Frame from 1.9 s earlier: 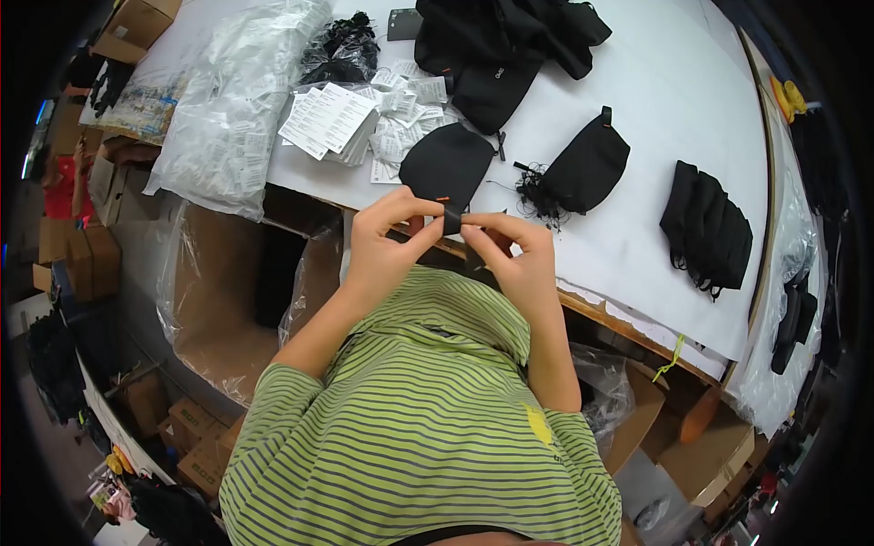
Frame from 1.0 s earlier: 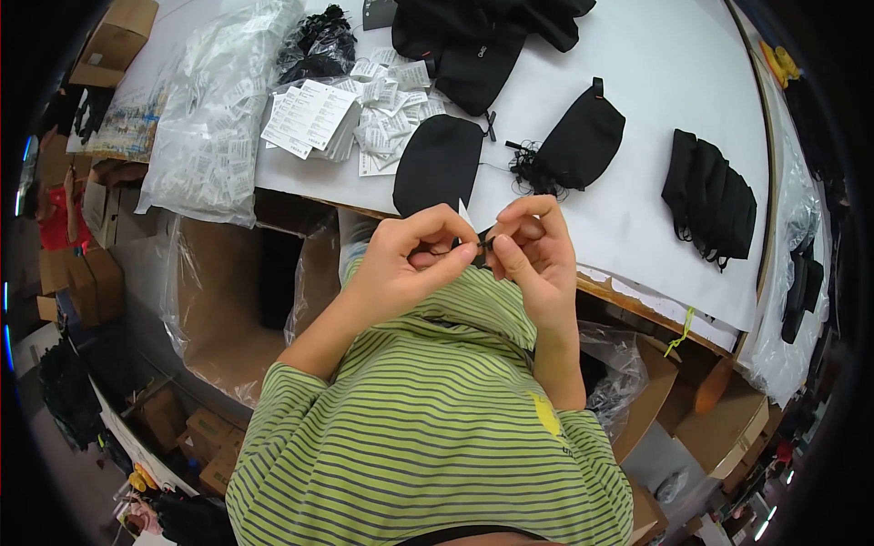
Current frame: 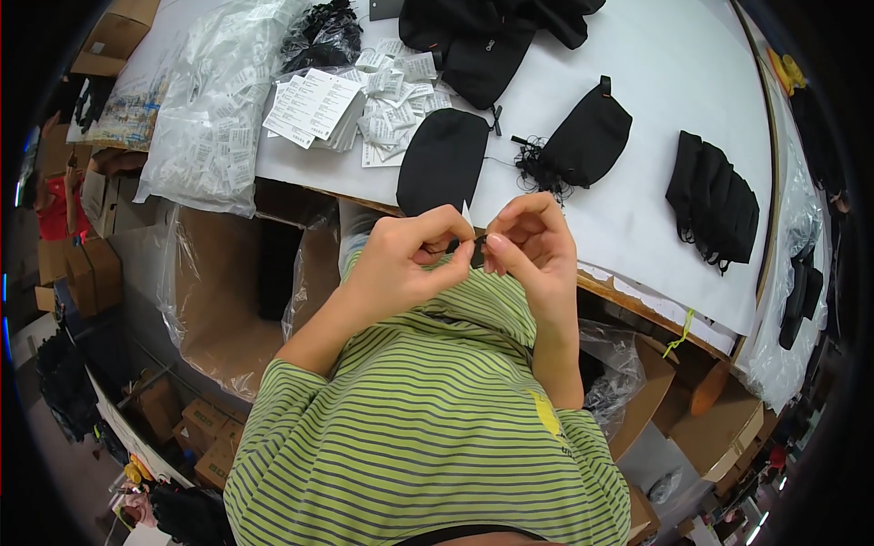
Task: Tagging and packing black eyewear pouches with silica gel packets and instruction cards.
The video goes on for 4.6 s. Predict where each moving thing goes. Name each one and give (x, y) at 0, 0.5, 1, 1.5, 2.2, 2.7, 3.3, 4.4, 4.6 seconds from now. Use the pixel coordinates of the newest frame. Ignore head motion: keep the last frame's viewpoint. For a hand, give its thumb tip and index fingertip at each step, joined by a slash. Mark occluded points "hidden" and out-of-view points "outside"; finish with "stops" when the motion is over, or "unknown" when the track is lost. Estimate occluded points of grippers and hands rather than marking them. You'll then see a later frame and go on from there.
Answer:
black zippered eyewear pouch: (442, 161) (442, 161) (455, 184) (446, 176) (457, 242) (448, 272) (459, 281) (480, 274) (477, 276)
black hang tag with white card and string: (474, 239) (475, 239) (500, 256) (492, 252) (561, 253) (600, 245) (575, 201) hidden hidden
left hand: (463, 254)/(459, 247) (469, 256)/(466, 252) (449, 171)/(473, 163) (413, 170)/(430, 156) (417, 265)/(417, 243) (410, 292)/(408, 273) (424, 306)/(422, 285) (454, 282)/(463, 270) (467, 246)/(464, 235)
right hand: (493, 243)/(504, 217) (488, 250)/(502, 228) (528, 265)/(541, 237) (510, 283)/(513, 263) (564, 260)/(572, 256) (611, 243)/(608, 239) (582, 189)/(564, 212) (478, 254)/(496, 259) (486, 302)/(506, 287)

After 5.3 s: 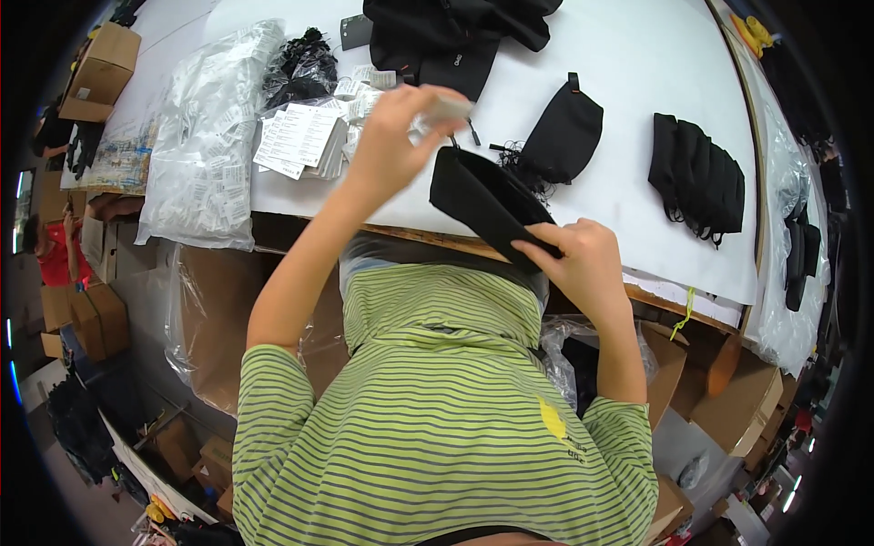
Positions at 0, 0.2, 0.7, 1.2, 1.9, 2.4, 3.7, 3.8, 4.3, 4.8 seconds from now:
black zippered eyewear pouch: (489, 205) (497, 200) (451, 164) (490, 234) (446, 182) (453, 167) (497, 216) (500, 212) (489, 239) (472, 282)
white silica gel packet: (445, 112) (493, 182) hidden hidden hidden hidden hidden hidden hidden hidden
left hand: (463, 128)/(461, 109) (485, 198)/(489, 167) (449, 166)/(448, 145) (501, 222)/(499, 200) (442, 146)/(455, 145) (431, 150)/(443, 141) (443, 194)/(445, 186) (445, 190)/(446, 183) (450, 251)/(447, 222) (442, 296)/(436, 286)
right hand: (523, 245)/(533, 236) (518, 232)/(527, 223) (519, 201)/(518, 196) (546, 170)/(544, 154) (496, 258)/(503, 255) (488, 255)/(474, 209) (560, 215)/(562, 206) (569, 208)/(567, 204) (546, 261)/(557, 244) (516, 277)/(532, 226)

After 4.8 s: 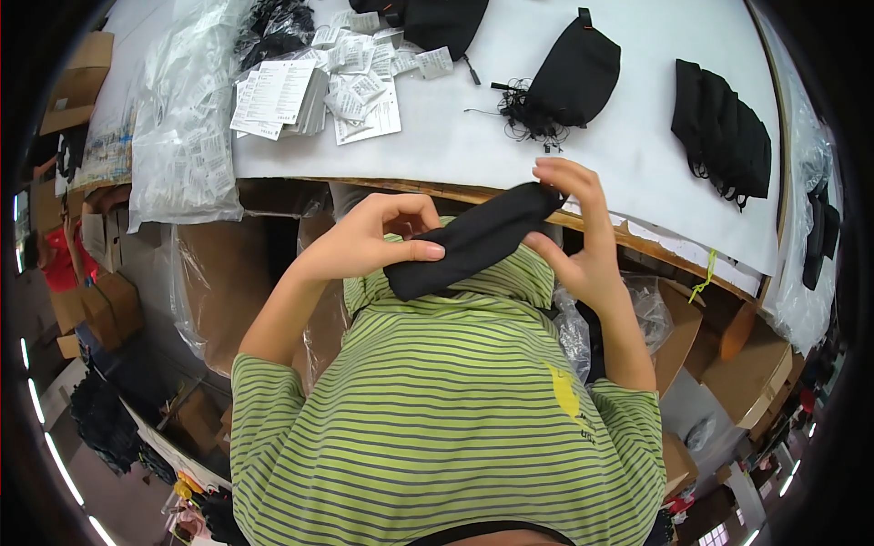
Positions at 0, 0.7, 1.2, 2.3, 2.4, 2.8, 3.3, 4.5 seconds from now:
black zippered eyewear pouch: (472, 240) (465, 238) (473, 227) (454, 179) (455, 179) (486, 191) (497, 233) (806, 212)
left hand: (440, 257)/(433, 245) (459, 249)/(451, 232) (462, 192)/(465, 173) (471, 226)/(464, 216) (475, 222)/(464, 210) (473, 216)/(463, 198) (475, 212)/(466, 181) (318, 151)/(306, 121)
right hand: (523, 234)/(540, 178) (499, 224)/(518, 230) (517, 218)/(528, 203) (487, 225)/(482, 218) (489, 221)/(484, 214) (491, 226)/(494, 219) (531, 240)/(530, 195) (792, 222)/(800, 225)

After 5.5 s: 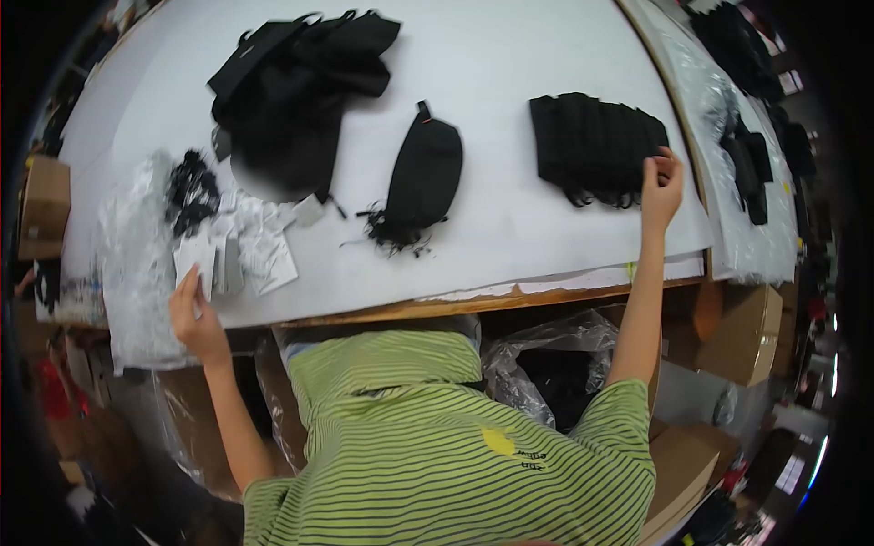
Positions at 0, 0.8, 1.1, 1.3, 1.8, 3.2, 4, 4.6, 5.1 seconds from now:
black hang tag with white card and string: (194, 266) (319, 273) (314, 271) (324, 285) (332, 290) (329, 278) (304, 307) (358, 297) (329, 324)
black zippered eyewear pouch: hidden hidden hidden hidden hidden (246, 246) (241, 265) stops
tangle of black tag strings: (396, 232) (396, 232) (396, 232) (396, 232) (396, 232) hidden (362, 273) (380, 250) (369, 259)
left hand: (204, 285)/(199, 269) (326, 283)/(314, 265) (316, 271)/(311, 257) (325, 281)/(319, 254) (336, 289)/(330, 262) (312, 266)/(312, 255) (243, 286)/(247, 282) (366, 269)/(361, 269) (357, 262)/(353, 264)
right hand: (642, 162)/(652, 154) (354, 249)/(359, 243) (336, 258)/(340, 257) (336, 262)/(341, 256) (344, 267)/(350, 261) (328, 261)/(329, 256) (366, 255)/(372, 247) (388, 235)/(389, 227) (383, 249)/(382, 239)

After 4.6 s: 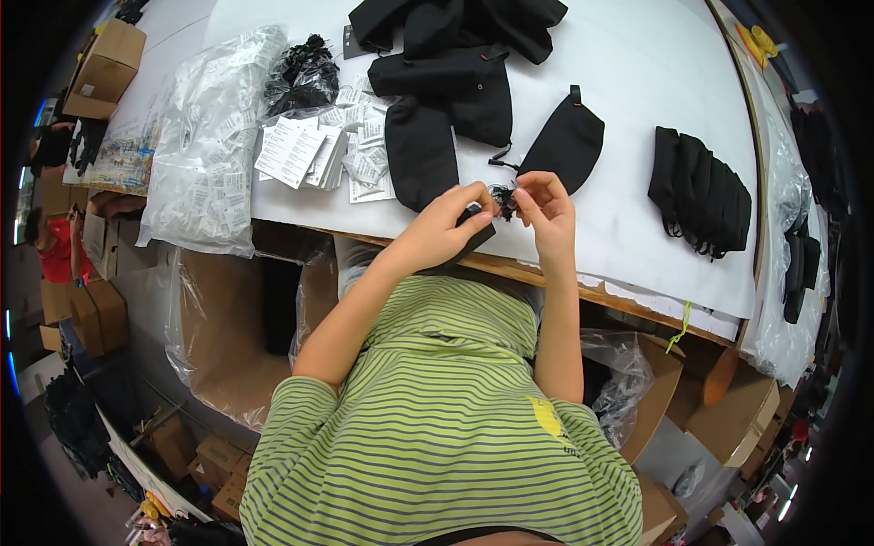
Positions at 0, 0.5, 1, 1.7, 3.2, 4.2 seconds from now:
black hang tag with white card and string: (471, 238) (432, 255) (434, 241) (420, 238) hidden hidden
tangle of black tag strings: (503, 202) (496, 206) (483, 209) (487, 204) (495, 202) (495, 202)
left hand: (489, 214)/(481, 212) (484, 204)/(477, 204) (469, 187)/(466, 189) (445, 173)/(443, 175) (461, 206)/(458, 207) (464, 222)/(455, 220)
right hand: (518, 191)/(520, 184) (511, 201)/(514, 191) (488, 208)/(487, 195) (516, 200)/(519, 199) (453, 233)/(454, 220) (478, 220)/(477, 225)

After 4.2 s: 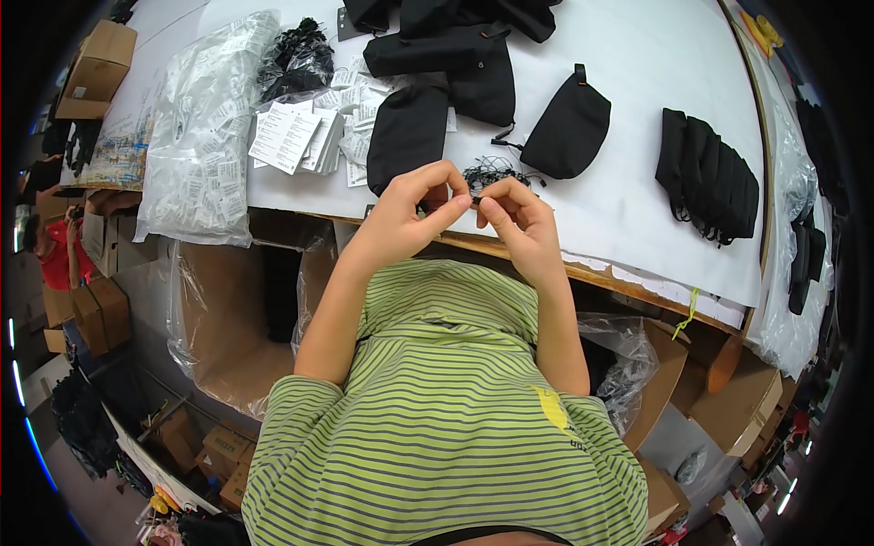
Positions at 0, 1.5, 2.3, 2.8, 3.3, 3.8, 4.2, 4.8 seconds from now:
black hang tag with white card and string: hidden (533, 230) (543, 210) (612, 259) (598, 228) (594, 222) (493, 257) hidden
black zippered eyewear pouch: (407, 136) (434, 166) (448, 134) (463, 142) (511, 294) (519, 289) (507, 280) (495, 278)
left hand: (466, 204)/(457, 202) (396, 168)/(407, 154) (424, 140)/(431, 128) (415, 144)/(421, 130) (453, 316)/(452, 293) (452, 308)/(449, 284) (461, 287)/(471, 270) (463, 289)/(473, 270)
right hand: (482, 202)/(480, 208) (557, 263)/(556, 270) (536, 218)/(557, 207) (608, 262)/(609, 241) (612, 223)/(592, 230) (612, 223)/(607, 251) (500, 271)/(520, 276) (510, 266)/(519, 263)

